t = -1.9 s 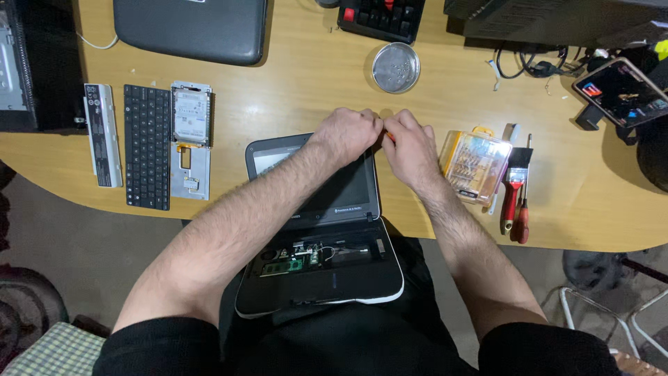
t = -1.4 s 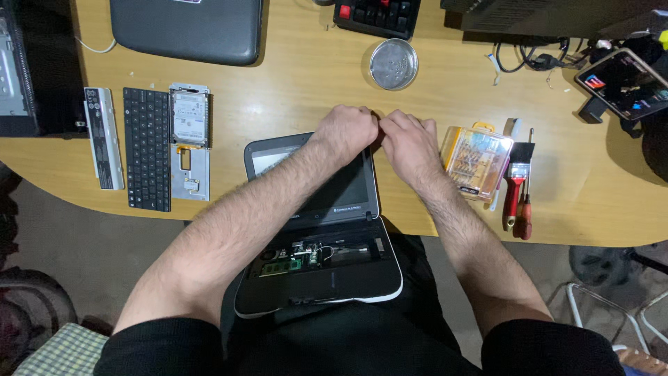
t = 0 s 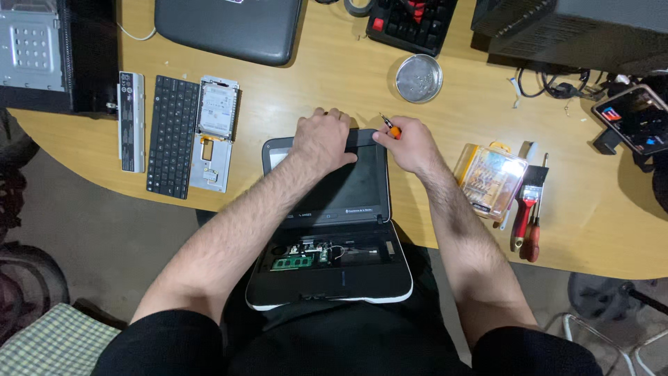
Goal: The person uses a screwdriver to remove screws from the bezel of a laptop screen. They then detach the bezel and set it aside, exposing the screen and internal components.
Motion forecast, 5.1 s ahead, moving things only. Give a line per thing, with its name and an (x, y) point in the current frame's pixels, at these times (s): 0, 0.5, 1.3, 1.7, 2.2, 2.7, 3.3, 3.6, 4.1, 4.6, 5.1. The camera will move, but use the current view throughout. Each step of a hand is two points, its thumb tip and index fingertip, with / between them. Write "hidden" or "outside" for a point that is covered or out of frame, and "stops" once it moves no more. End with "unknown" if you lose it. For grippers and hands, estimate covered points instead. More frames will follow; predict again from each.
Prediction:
small black netbook laptop: (328, 220) (326, 221) (335, 218) (340, 212) (340, 220) stops
orange-handled precision screwdriver: (394, 129) (392, 130) (414, 135) (421, 132) (417, 133) (357, 120) (360, 120) (359, 119) (355, 90) (332, 92) (317, 104)
left hand: (354, 159)/(341, 125) (351, 158)/(329, 126) (371, 156)/(348, 117) (362, 152)/(352, 110) (323, 150)/(330, 131) (325, 150)/(328, 131) (322, 153)/(319, 130) (324, 149)/(320, 130) (324, 146)/(319, 131) (315, 145)/(297, 136) (311, 143)/(290, 125)
right hand: (377, 139)/(380, 134) (374, 139)/(379, 135) (396, 141)/(400, 141) (402, 137)/(407, 135) (397, 145)/(402, 141) (347, 135)/(356, 132) (350, 137)/(361, 134) (347, 131)/(362, 135) (352, 85)/(360, 63) (324, 99)/(329, 67) (313, 118)/(312, 100)

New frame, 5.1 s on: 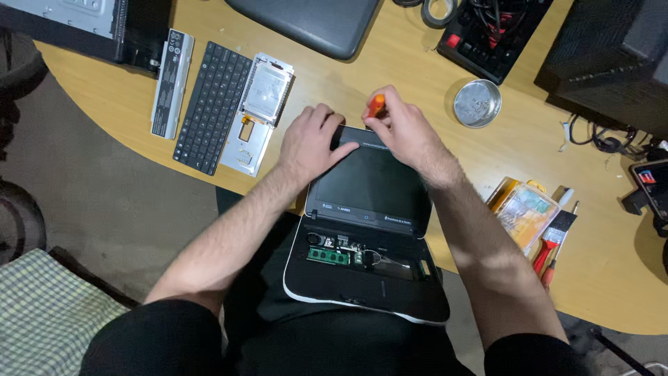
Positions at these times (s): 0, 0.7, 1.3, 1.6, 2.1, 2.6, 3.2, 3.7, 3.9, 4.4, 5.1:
orange-handled precision screwdriver: (376, 108) (384, 103) (377, 110) (377, 100) (361, 93) (367, 90) (394, 135) (385, 136) (382, 138) (385, 139) (434, 144)
left hand: (357, 144)/(340, 122) (322, 131)/(330, 125) (320, 132)/(330, 126) (321, 132)/(330, 126) (358, 151)/(353, 129) (355, 141)/(358, 140) (361, 133)/(368, 128) (349, 149)/(368, 129) (344, 152)/(364, 133) (345, 142)/(361, 133) (332, 152)/(319, 134)
right hand: (368, 121)/(372, 102) (365, 114)/(380, 97) (359, 124)/(379, 108) (359, 117)/(378, 102) (354, 105)/(361, 78) (358, 102)/(370, 74) (391, 153)/(392, 134) (387, 158)/(393, 136) (383, 158)/(390, 135) (388, 160)/(393, 137) (416, 166)/(428, 147)

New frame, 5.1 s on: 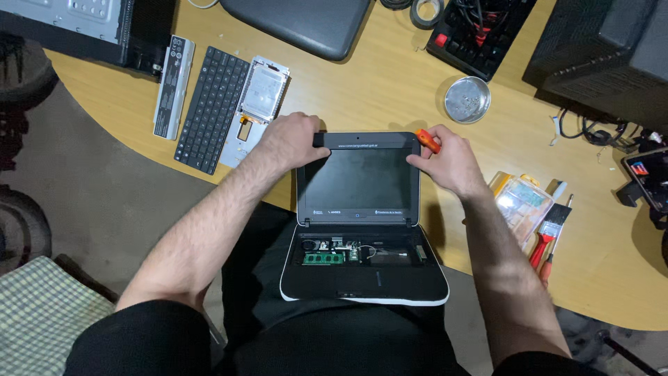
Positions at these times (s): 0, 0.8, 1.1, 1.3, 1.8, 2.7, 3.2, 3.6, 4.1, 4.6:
small black netbook laptop: (359, 220) (356, 225) (357, 219) (357, 214) (345, 193) (351, 195) (351, 197) (351, 196) (350, 198) (345, 200)
orange-handled precision screwdriver: (428, 141) (418, 144) (438, 143) (445, 141) (437, 121) (451, 141) (450, 148) (437, 147) (434, 168) (432, 170)
left hand: (328, 149)/(316, 133) (299, 150)/(294, 166) (300, 135)/(302, 145) (294, 131)/(303, 132) (334, 114)/(337, 92) (412, 125)/(416, 115) (419, 123)/(417, 117) (418, 121)/(415, 116) (421, 125)/(419, 122) (417, 126)/(413, 123)
right hand: (410, 163)/(422, 145) (406, 158)/(419, 153) (418, 156)/(429, 153) (421, 150)/(431, 149) (416, 121)/(420, 113) (435, 136)/(456, 130) (430, 147)/(463, 131) (418, 149)/(438, 132) (415, 169)/(434, 160) (417, 172)/(433, 161)

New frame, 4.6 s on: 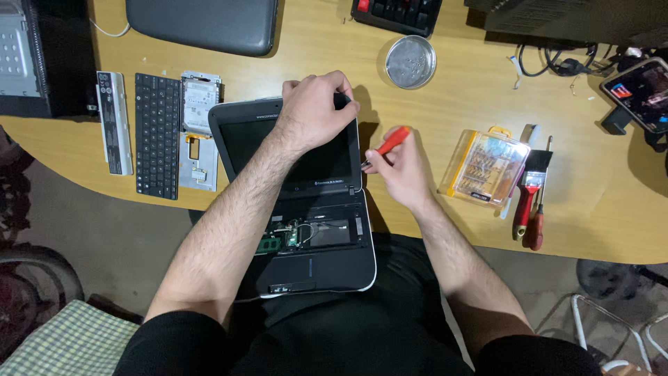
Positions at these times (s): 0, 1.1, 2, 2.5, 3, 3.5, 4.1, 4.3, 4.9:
small black netbook laptop: (296, 198) (295, 196) (299, 202) (324, 215) (330, 217) (329, 212) (316, 213) (304, 218) (314, 216)
orange-handled precision screwdriver: (388, 145) (400, 166) (368, 136) (384, 140) (391, 145) (403, 129) (256, 137) (247, 155) (248, 147)
left hand: (352, 105)/(349, 103) (355, 103)/(345, 98) (277, 116)/(267, 106) (244, 133)/(242, 144) (247, 148)/(255, 151) (256, 133)/(264, 133) (255, 122)/(254, 138) (251, 105)/(245, 147) (250, 90)/(265, 127)
right hand: (373, 151)/(388, 135) (383, 167)/(397, 160) (353, 145)/(365, 148) (367, 150)/(382, 154) (375, 155)/(390, 155) (386, 137)/(408, 135) (254, 154)/(252, 139) (249, 168)/(252, 156) (251, 159)/(257, 156)

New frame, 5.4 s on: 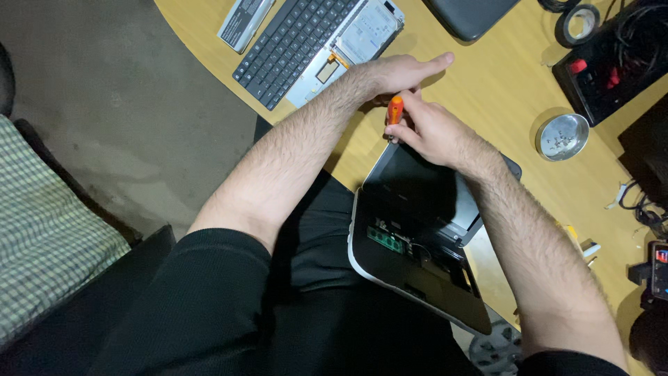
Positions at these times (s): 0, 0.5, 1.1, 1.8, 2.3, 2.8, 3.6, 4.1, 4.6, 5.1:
small black netbook laptop: (417, 215) (419, 217) (420, 217) (423, 218) (427, 218) (422, 219) (422, 225) (423, 224) (419, 226) (427, 202)
orange-handled precision screwdriver: (394, 114) (397, 112) (383, 124) (372, 116) (429, 144) (514, 222) (515, 234) (520, 229) (502, 226) (515, 220)
left hand: (455, 55)/(416, 105) (456, 53)/(410, 94) (455, 51)/(417, 113) (433, 96)/(413, 104) (434, 98)/(409, 119) (392, 147)/(382, 158) (378, 162)/(378, 163) (382, 153)/(377, 163) (372, 174)/(362, 185) (381, 160)/(369, 157)
right hand: (388, 129)/(396, 118) (385, 129)/(402, 118) (375, 143)/(387, 131) (369, 135)/(372, 124) (424, 160)/(428, 157) (486, 225)/(503, 226) (485, 229)/(497, 226) (482, 228)/(505, 235) (473, 232)/(493, 236) (480, 217)/(503, 225)

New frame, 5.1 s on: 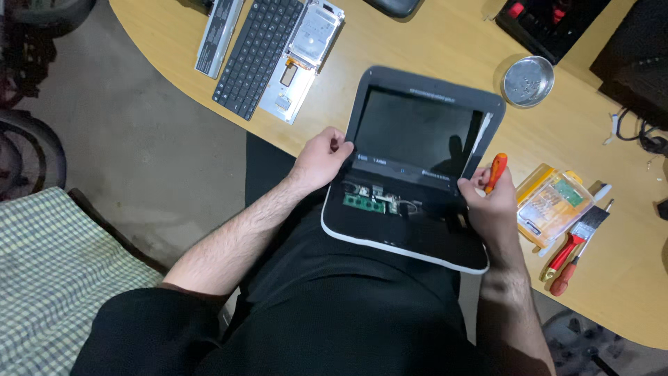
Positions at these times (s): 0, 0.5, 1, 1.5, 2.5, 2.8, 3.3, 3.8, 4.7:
small black netbook laptop: (405, 175) (402, 161) (401, 160) (402, 151) (401, 148) stops
orange-handled precision screwdriver: (495, 173) (492, 174) (489, 166) (487, 165) (489, 162) (486, 163) (488, 162) (499, 152) (375, 88)
left hand: (352, 145)/(344, 146) (348, 144)/(345, 127) (354, 146)/(350, 125) (350, 155)/(338, 116) (354, 138)/(338, 109) (360, 139)/(366, 116) (357, 141)/(354, 121) (355, 135)/(351, 118) (355, 139)/(349, 113)
right hand: (461, 179)/(485, 182) (457, 172)/(476, 180) (455, 171)/(480, 176) (452, 169)/(474, 149) (454, 161)/(475, 141) (451, 162)/(477, 137) (452, 160)/(478, 135) (491, 152)/(480, 156) (359, 97)/(382, 66)

